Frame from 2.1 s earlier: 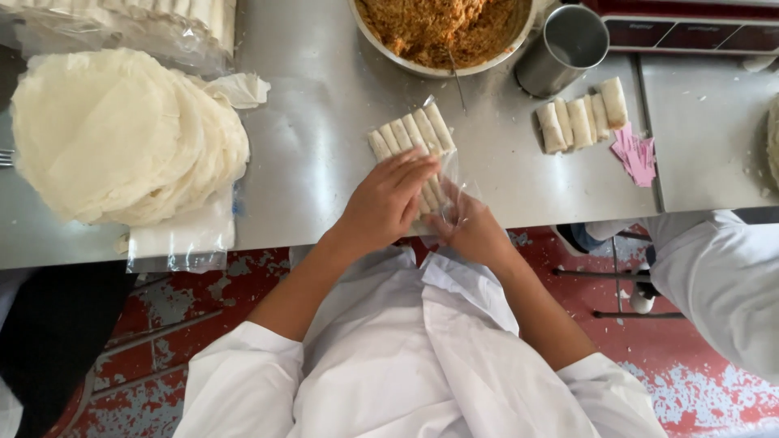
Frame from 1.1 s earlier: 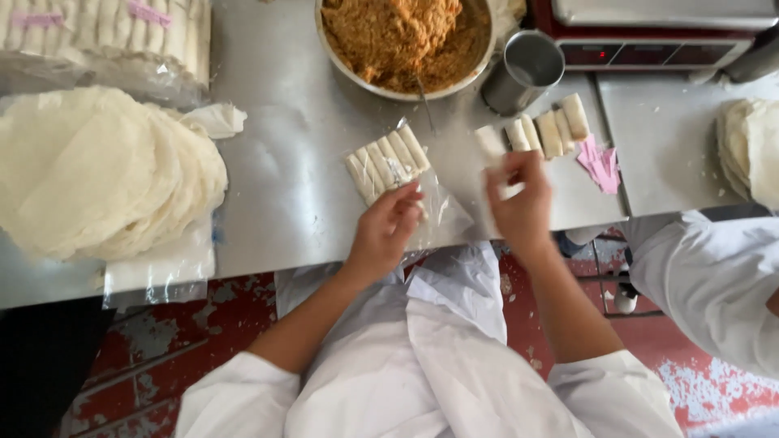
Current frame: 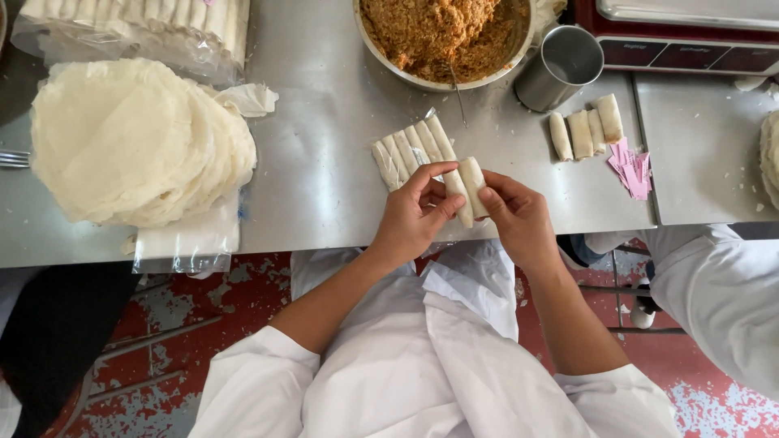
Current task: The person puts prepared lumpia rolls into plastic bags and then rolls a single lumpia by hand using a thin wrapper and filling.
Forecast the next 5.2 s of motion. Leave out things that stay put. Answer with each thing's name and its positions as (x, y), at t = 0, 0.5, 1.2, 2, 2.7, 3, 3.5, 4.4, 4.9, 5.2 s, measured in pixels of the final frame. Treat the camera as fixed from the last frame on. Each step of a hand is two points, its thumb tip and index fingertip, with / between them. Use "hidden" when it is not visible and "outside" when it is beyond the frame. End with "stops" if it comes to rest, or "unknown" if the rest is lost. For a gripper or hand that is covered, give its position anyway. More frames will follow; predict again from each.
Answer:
clear plastic bag of lumpia rolls: (421, 167) (420, 166) (422, 172) (417, 181) (419, 176) (490, 251) outside outside (535, 109) (446, 186)
slim lumpia roll: (459, 198) (491, 230) (447, 192) (436, 204) (438, 199) hidden hidden hidden hidden hidden
plump lumpia roll: (475, 186) (501, 216) (461, 186) (452, 201) (455, 196) hidden hidden hidden hidden hidden
left hand: (461, 199)/(454, 162) (469, 255)/(451, 183) (482, 224)/(477, 230) (409, 236)/(423, 199) (429, 232)/(427, 202) (406, 267)/(389, 199) (318, 201)/(304, 182) (330, 213)/(318, 186) (329, 215)/(318, 191) (320, 212)/(313, 191)
right hand: (477, 188)/(472, 173) (485, 245)/(512, 216) (468, 242)/(488, 223) (460, 246)/(464, 210) (460, 233)/(472, 225) (556, 208)/(551, 201) outside (668, 45)/outside unknown

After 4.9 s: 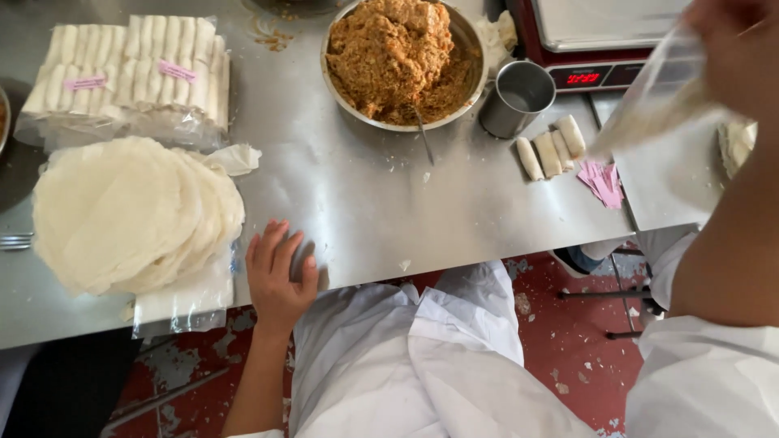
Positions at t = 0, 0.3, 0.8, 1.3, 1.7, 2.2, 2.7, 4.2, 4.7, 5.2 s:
clear plastic bag of lumpia rolls: (492, 139) (419, 218) (392, 221) (392, 221) (390, 221) (391, 233) (390, 231) (73, 43) (64, 57) (71, 66)
pink paper label: hidden hidden (603, 176) (557, 216) (460, 264) (406, 248) (395, 237) hidden (45, 73) (45, 76)
left hand: (314, 258)/(302, 235) (305, 256)/(297, 236) (303, 254)/(299, 238) (346, 258)/(351, 244) (440, 274)/(432, 274) (447, 289)/(437, 297) (420, 275)/(416, 232) (2, 35)/(2, 47) (18, 100)/(34, 110) (41, 101)/(58, 114)

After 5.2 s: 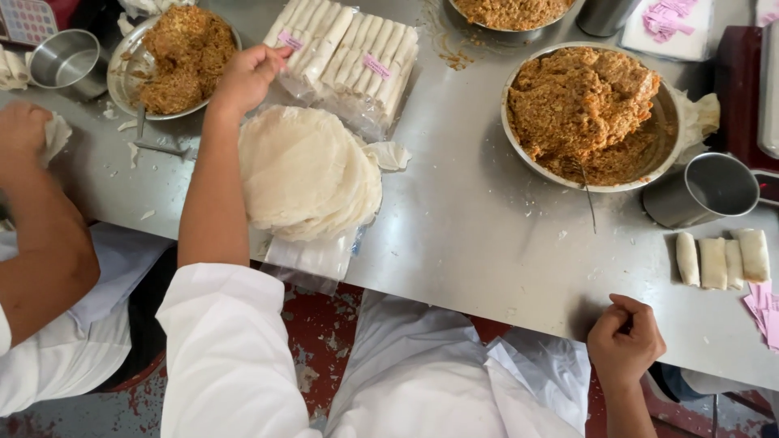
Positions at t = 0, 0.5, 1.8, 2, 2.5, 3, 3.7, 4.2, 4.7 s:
left hand: (280, 60)/(286, 73) (316, 43)/(308, 19) (337, 84)/(339, 48) (350, 128)/(352, 53) (354, 134)/(356, 56) (370, 136)/(391, 66) (339, 101)/(350, 43) (334, 94)/(348, 42) (325, 95)/(351, 41)

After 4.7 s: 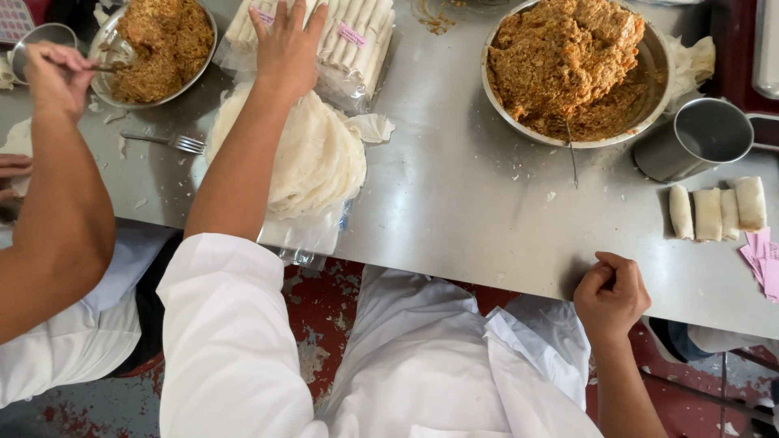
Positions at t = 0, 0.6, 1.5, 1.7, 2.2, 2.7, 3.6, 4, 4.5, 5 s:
thin round lumpia wrapper: (274, 144) (274, 144) (274, 144) (268, 148) (271, 129) (449, 196) (514, 245) (515, 253) stops
left hand: (302, 66)/(322, 5) (307, 63)/outside (317, 166)/(297, 130) (291, 164)/(286, 156) (245, 132)/(249, 143) (410, 170)/(421, 170) (497, 239)/(499, 234) (469, 210)/(487, 198) (465, 206)/(486, 201) (474, 248)/(496, 239)
right hand: (615, 270)/(602, 259) (615, 269)/(602, 260) (622, 271)/(607, 257) (623, 274)/(608, 261) (621, 274)/(608, 260) (551, 299)/(517, 243) (586, 208)/(579, 199) (577, 215)/(567, 212) (581, 215)/(573, 212) (611, 217)/(609, 208)

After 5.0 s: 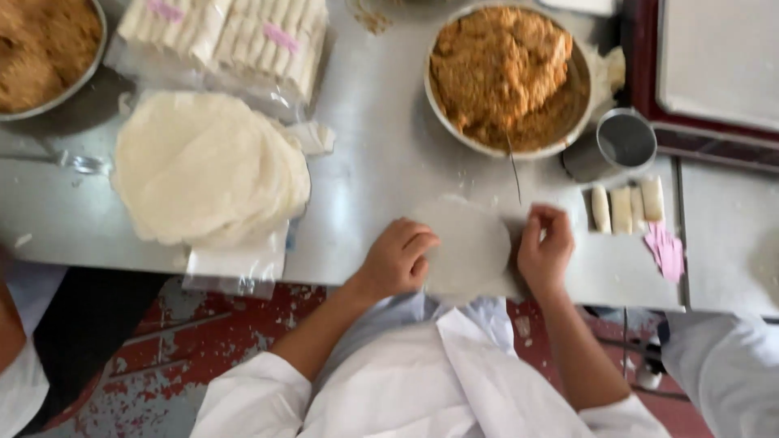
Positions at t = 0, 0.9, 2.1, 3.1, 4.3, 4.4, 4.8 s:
thin round lumpia wrapper: (460, 247) (450, 230) (451, 235) (451, 235) (447, 236) (446, 236) (451, 226)
metal fork: (514, 164) (514, 164) (556, 134) (527, 124) (534, 258) (532, 258) (555, 161)
portion of orange filling: hidden hidden hidden (507, 95) (446, 258) (446, 258) hidden
left hand: (419, 251)/(439, 244) (446, 267)/(432, 221) (454, 285)/(442, 228) (425, 274)/(444, 234) (425, 263)/(424, 280) (424, 264)/(424, 279) (455, 246)/(449, 245)
right hand: (537, 219)/(536, 210) (447, 234)/(445, 199) (581, 136)/(572, 135) (530, 132)/(526, 121) (561, 251)/(549, 255) (558, 255)/(548, 256) (574, 186)/(571, 169)

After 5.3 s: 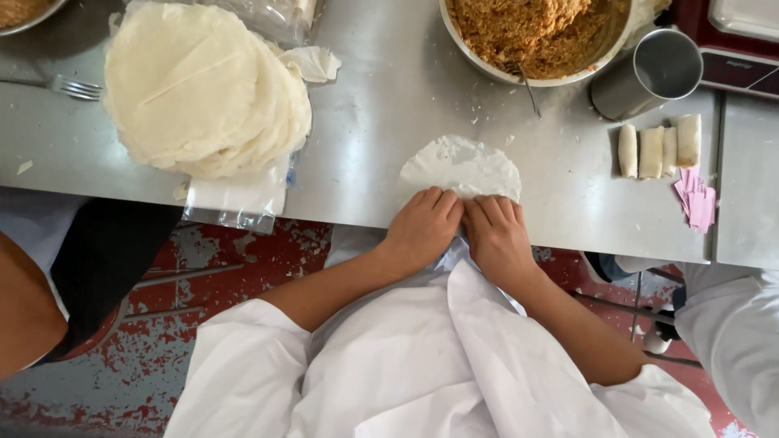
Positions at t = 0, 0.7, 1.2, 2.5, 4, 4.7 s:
thin round lumpia wrapper: (460, 176) (462, 179) (465, 179) (462, 174) (464, 151) (466, 175)
left hand: (454, 212)/(451, 212) (426, 212)/(434, 196) (429, 194)/(440, 188) (450, 189)/(452, 191) (451, 145)/(454, 145) (460, 182)/(450, 182)
right hand: (464, 215)/(466, 205) (479, 234)/(488, 204) (505, 204)/(503, 200) (481, 195)/(483, 190) (472, 151)/(488, 147) (468, 185)/(473, 172)

